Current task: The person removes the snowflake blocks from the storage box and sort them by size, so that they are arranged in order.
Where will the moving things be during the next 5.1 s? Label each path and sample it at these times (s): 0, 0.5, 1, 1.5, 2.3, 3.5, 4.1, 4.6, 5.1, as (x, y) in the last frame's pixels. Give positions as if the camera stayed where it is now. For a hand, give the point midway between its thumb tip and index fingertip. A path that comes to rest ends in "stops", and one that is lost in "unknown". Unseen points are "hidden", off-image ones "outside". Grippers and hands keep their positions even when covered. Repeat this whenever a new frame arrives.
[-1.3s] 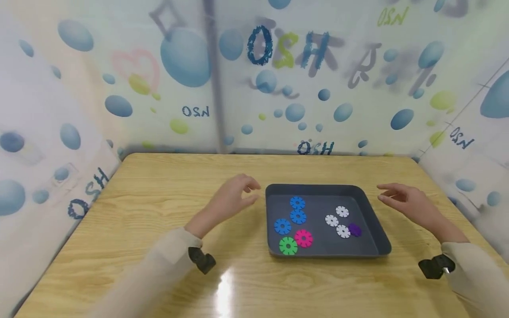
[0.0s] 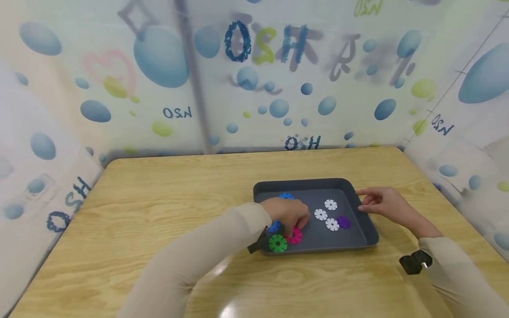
pink snowflake block: (295, 236) (290, 233) (239, 222) (237, 225) stops
blue snowflake block: (273, 227) (273, 227) (273, 227) (273, 227) (273, 227) (272, 224) (242, 211) (217, 228) (220, 228)
left hand: (289, 232) (285, 227) (234, 216) (231, 219) (264, 211) (270, 221) (238, 209) (215, 223) (221, 219)

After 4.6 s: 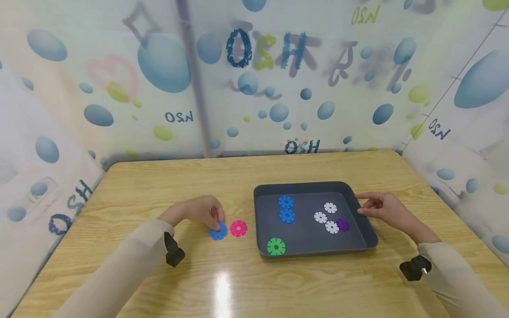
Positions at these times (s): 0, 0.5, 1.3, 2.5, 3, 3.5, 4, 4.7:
green snowflake block: (276, 246) (276, 246) (276, 247) (258, 225) (200, 231) stops
left hand: (216, 226) (221, 222) (276, 240) (252, 223) (196, 227) (203, 224) (263, 208) (284, 216)

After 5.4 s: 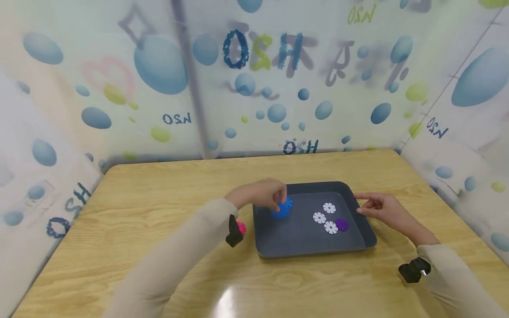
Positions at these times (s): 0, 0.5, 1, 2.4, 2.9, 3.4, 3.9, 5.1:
blue snowflake block: (280, 211) (218, 218) (182, 234) hidden (183, 237) stops
blue snowflake block: (286, 202) (286, 202) (286, 202) (286, 202) (287, 203) (287, 210) (277, 210) (163, 235)
left hand: (275, 207) (213, 215) (178, 230) (283, 204) (284, 205) (283, 209) (273, 205) (160, 231)

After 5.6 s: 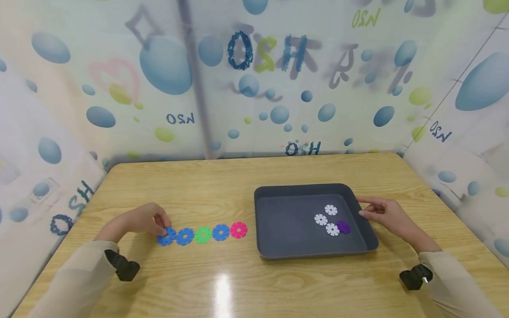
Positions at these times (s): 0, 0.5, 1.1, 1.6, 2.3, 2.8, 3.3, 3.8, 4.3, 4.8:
small white snowflake block: (321, 220) (321, 220) (321, 220) (321, 220) (319, 217) (293, 209) (240, 209) (169, 228) (147, 238) (148, 239)
left hand: (163, 232) (198, 221) (283, 212) (315, 219) (314, 218) (290, 208) (236, 207) (167, 226) (146, 237) (147, 237)

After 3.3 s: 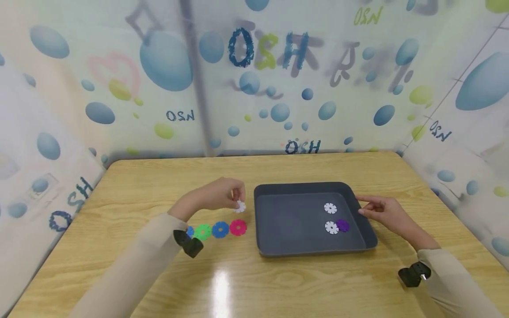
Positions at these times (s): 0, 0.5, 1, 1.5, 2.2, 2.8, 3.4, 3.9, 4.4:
small white snowflake block: (239, 207) (168, 225) (147, 235) stops
small white snowflake block: (332, 228) (332, 228) (332, 228) (332, 228) (332, 228) (332, 228) (333, 228) (329, 228) (300, 214)
left hand: (236, 205) (166, 223) (145, 234) (147, 234) (235, 211) (311, 223) (328, 227) (322, 225) (294, 212)

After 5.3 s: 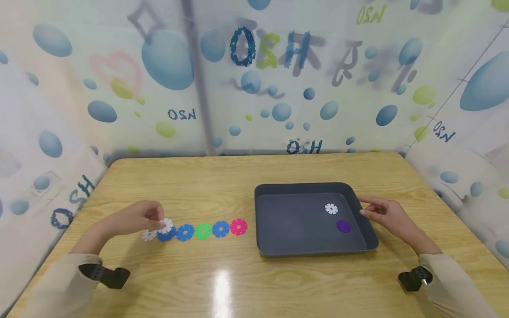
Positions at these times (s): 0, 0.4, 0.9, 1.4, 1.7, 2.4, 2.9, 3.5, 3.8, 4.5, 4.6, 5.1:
small white snowflake block: (165, 225) (132, 236) stops
small white snowflake block: (332, 208) (332, 208) (332, 208) (332, 208) (332, 208) (332, 208) (332, 208) (332, 208) (332, 209) (320, 207) (314, 204) (258, 201)
left hand: (160, 224) (127, 235) (127, 235) (132, 231) (162, 221) (265, 213) (315, 211) (329, 210) (327, 211) (317, 207) (312, 205) (256, 201)

